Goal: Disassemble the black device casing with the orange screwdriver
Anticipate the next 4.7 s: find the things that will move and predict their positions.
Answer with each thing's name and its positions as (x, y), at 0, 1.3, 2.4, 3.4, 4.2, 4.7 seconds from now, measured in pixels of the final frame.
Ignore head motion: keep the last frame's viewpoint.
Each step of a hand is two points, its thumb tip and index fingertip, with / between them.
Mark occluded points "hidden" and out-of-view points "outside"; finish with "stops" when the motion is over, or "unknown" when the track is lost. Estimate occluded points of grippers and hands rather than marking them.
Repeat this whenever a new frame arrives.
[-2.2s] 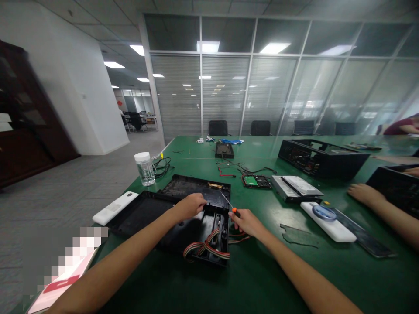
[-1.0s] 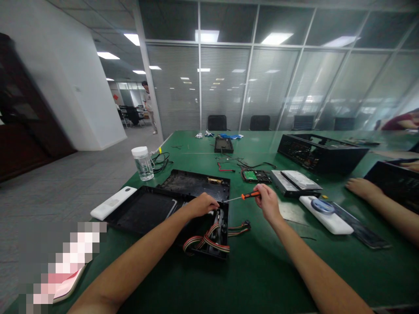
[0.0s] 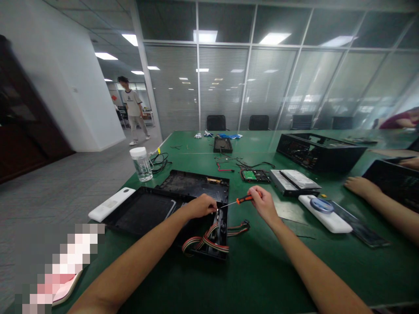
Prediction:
orange-handled screwdriver: (240, 201) (221, 193) (224, 196) (245, 183) (222, 280) (246, 293)
black casing panel with ribbon cables: (170, 220) (169, 219) (170, 220) (168, 220) (174, 227) (193, 237)
left hand: (215, 211)/(217, 212) (214, 211)/(218, 212) (214, 211)/(218, 213) (214, 207)/(216, 207) (202, 194)/(203, 190) (198, 197)/(201, 194)
right hand: (250, 190)/(249, 196) (215, 182)/(223, 186) (223, 184)/(232, 188) (258, 180)/(251, 186) (230, 279)/(223, 265) (250, 283)/(242, 274)

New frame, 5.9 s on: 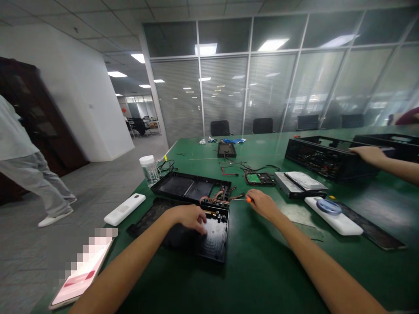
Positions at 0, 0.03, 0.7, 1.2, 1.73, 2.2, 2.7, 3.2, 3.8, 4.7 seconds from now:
orange-handled screwdriver: (249, 200) (248, 200) (243, 206) (241, 211) (236, 219) (244, 204) (248, 192) (242, 190) (241, 206) (230, 201)
left hand: (202, 236)/(205, 226) (203, 230)/(206, 222) (209, 215)/(206, 213) (216, 219)/(214, 222) (214, 209)/(219, 210) (223, 217)/(226, 220) (227, 219)/(224, 220) (224, 219)/(222, 223) (222, 220)/(228, 209) (223, 220)/(228, 208)
right hand: (250, 199)/(246, 198) (249, 199)/(246, 199) (240, 204)/(239, 207) (238, 210)/(238, 213) (236, 220)/(231, 221) (244, 205)/(241, 206) (248, 198)/(252, 195) (253, 186)/(251, 189) (247, 194)/(247, 200) (225, 187)/(237, 191)

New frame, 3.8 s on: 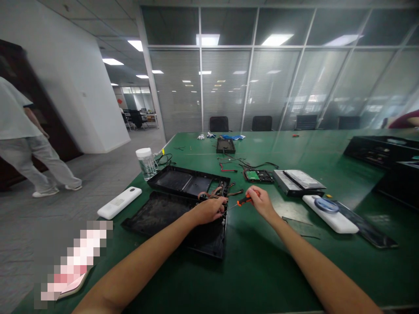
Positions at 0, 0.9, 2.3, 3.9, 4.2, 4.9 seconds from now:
orange-handled screwdriver: (241, 202) (230, 197) (252, 183) hidden hidden (242, 207)
black casing panel with ribbon cables: (189, 182) (189, 182) (189, 182) (195, 202) (186, 222) (181, 218)
black casing panel with small gold circuit board: (177, 223) (178, 223) (177, 224) hidden (199, 184) (199, 184)
left hand: (221, 217)/(228, 205) (222, 216)/(228, 204) (222, 216)/(227, 213) (197, 235)/(197, 234) (187, 259)/(187, 262) (188, 254)/(189, 235)
right hand: (248, 190)/(247, 197) (226, 182)/(238, 187) (267, 173)/(261, 182) unknown

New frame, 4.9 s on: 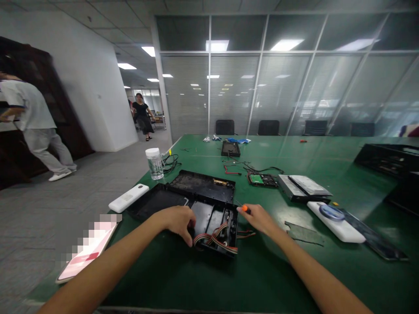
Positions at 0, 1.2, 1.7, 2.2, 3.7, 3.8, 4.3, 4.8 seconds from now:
orange-handled screwdriver: (245, 208) (233, 217) (230, 225) (232, 225) (246, 205) (244, 205) stops
left hand: (191, 248)/(192, 231) (205, 197)/(205, 200) (202, 204)/(203, 207) (218, 198)/(220, 199) (222, 215)/(226, 215) stops
right hand: (239, 209)/(243, 216) (233, 224)/(237, 232) (230, 232)/(236, 241) (230, 230)/(237, 237) (257, 196)/(256, 198) (254, 197)/(254, 199) stops

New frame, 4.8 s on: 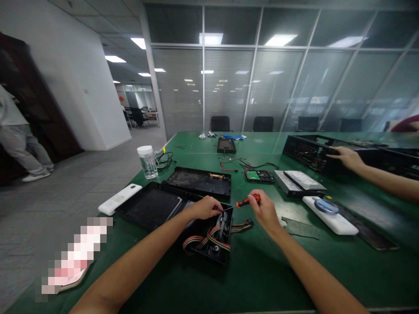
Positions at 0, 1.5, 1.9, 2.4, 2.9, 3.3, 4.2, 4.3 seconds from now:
orange-handled screwdriver: (240, 204) (230, 198) (229, 196) (228, 197) (229, 197) (230, 198) (275, 198) (242, 247)
left hand: (220, 213)/(224, 214) (218, 213)/(223, 214) (218, 213)/(223, 215) (218, 212)/(223, 214) (217, 213)/(222, 215) (218, 213)/(223, 214) (197, 205)/(199, 205) (195, 207)/(199, 205)
right hand: (250, 197)/(250, 197) (229, 190)/(235, 191) (227, 189)/(234, 190) (226, 186)/(233, 190) (227, 186)/(235, 188) (228, 183)/(238, 190) (260, 212)/(261, 210) (238, 255)/(241, 255)

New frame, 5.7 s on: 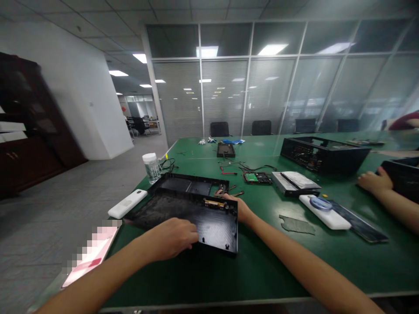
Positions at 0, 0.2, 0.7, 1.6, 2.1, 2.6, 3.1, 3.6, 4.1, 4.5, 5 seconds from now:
orange-handled screwdriver: (231, 218) (231, 211) (245, 205) (247, 204) (247, 204) (247, 204) (248, 204) (249, 201) (249, 200) (249, 200) (243, 192)
black casing panel with ribbon cables: (192, 196) (190, 188) stops
black casing panel with small gold circuit board: (185, 219) (179, 226) (178, 221) stops
left hand: (192, 246)/(190, 247) (184, 254)/(183, 254) (203, 238)/(206, 230) (207, 219)/(211, 216) (210, 216)/(209, 219) (208, 212)/(207, 215) (209, 214)/(208, 217) (215, 211)/(214, 212) (217, 215)/(215, 216) stops

